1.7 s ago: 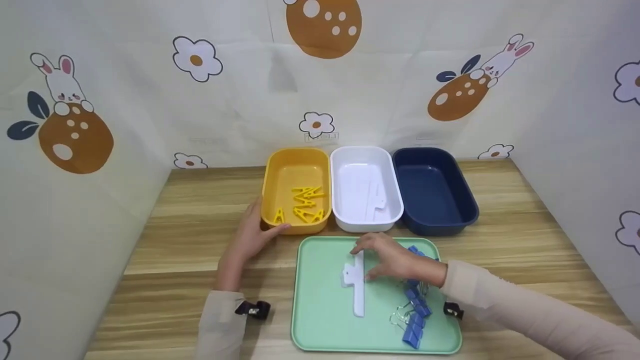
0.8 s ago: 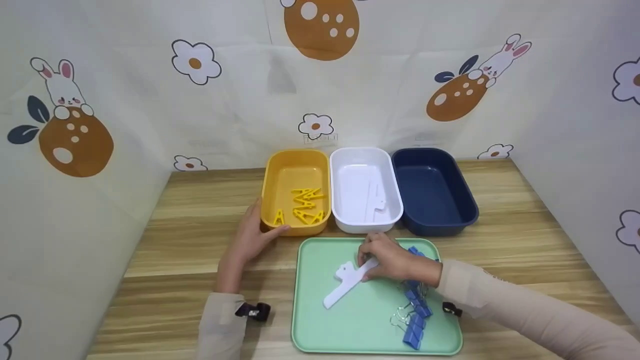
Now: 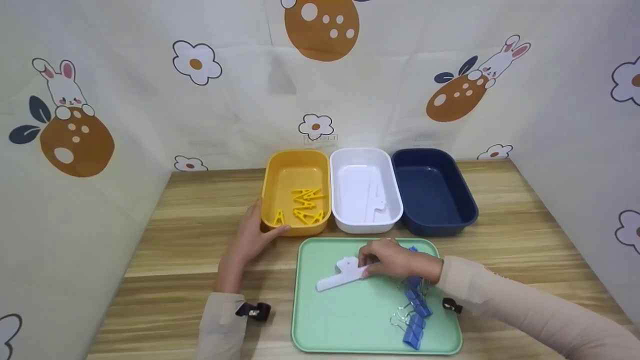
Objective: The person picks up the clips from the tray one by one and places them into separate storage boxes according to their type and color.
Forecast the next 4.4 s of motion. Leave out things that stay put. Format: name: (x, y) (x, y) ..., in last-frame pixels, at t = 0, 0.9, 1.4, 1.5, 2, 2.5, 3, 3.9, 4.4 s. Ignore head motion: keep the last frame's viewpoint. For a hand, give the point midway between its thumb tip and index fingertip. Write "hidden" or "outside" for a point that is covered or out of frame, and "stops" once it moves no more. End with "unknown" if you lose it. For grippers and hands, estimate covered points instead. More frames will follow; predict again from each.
white plastic bag clip: (346, 275) (347, 258) (345, 248) (344, 246) (347, 236) (350, 220) (358, 202) (364, 179) (364, 173)
right hand: (357, 274) (353, 260) (355, 252) (355, 250) (358, 241) (361, 226) (368, 209) (372, 189) (370, 184)

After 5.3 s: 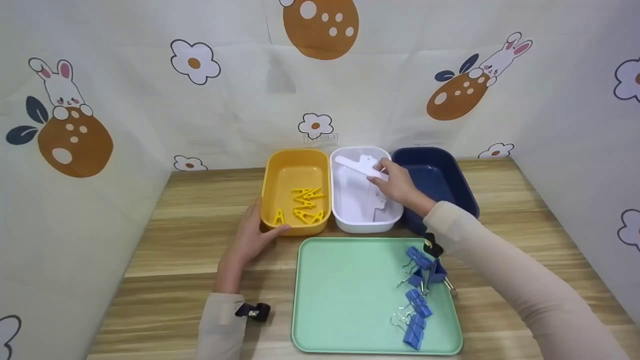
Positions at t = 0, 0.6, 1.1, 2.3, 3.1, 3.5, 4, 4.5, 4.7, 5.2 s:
white plastic bag clip: (363, 167) (347, 199) stops
right hand: (368, 180) (368, 180) (368, 181) (393, 200) (421, 232) (428, 250) (430, 270) (428, 273) (429, 274) (433, 270)

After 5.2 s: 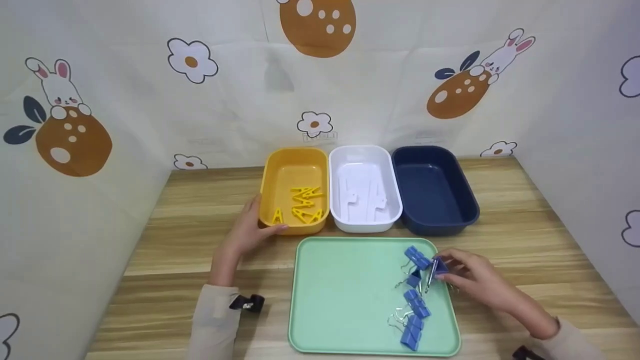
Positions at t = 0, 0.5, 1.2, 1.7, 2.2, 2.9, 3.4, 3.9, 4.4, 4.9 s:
blue binder clip: (439, 267) (447, 255) (454, 225) (452, 207) (454, 194) (453, 180) (452, 171) (450, 166) (438, 183) (438, 183)
right hand: (431, 270) (439, 256) (447, 228) (445, 212) (448, 198) (448, 183) (445, 174) (444, 170) stops

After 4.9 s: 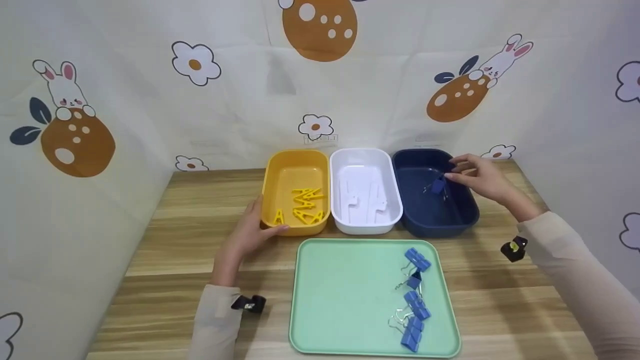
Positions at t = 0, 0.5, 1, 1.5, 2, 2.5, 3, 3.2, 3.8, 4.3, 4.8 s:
blue binder clip: (414, 280) (414, 280) (414, 280) (414, 280) (414, 280) (414, 280) (414, 280) (414, 280) (414, 280) (415, 276) (420, 263)
right hand: (444, 172) (447, 185) (448, 203) (438, 226) (434, 239) (423, 257) (415, 275) (412, 279) (410, 282) (414, 277) (419, 266)

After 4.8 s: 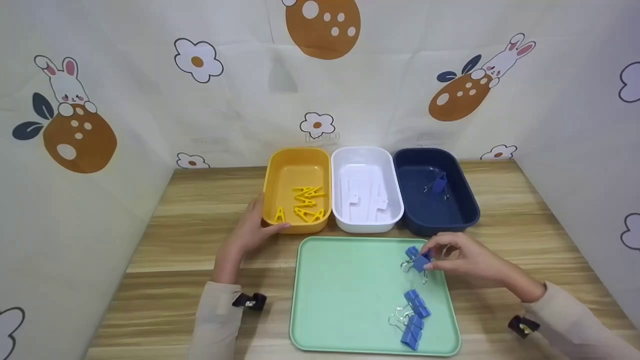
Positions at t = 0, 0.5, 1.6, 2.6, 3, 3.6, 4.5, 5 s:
blue binder clip: (421, 262) (427, 247) (440, 211) (445, 190) (446, 183) (446, 176) (427, 200) (427, 200)
right hand: (420, 265) (426, 250) (441, 214) (446, 191) (448, 184) (446, 177) (446, 178) (445, 190)

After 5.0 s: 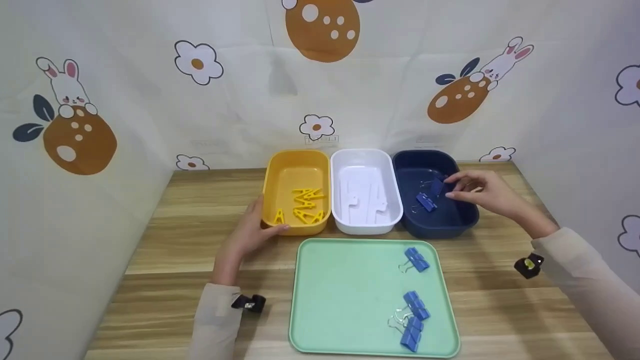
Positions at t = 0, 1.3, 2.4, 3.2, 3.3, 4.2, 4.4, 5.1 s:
right hand: (444, 192) (440, 230) (425, 255) (415, 262) (414, 263) (412, 265) (414, 263) (417, 257)

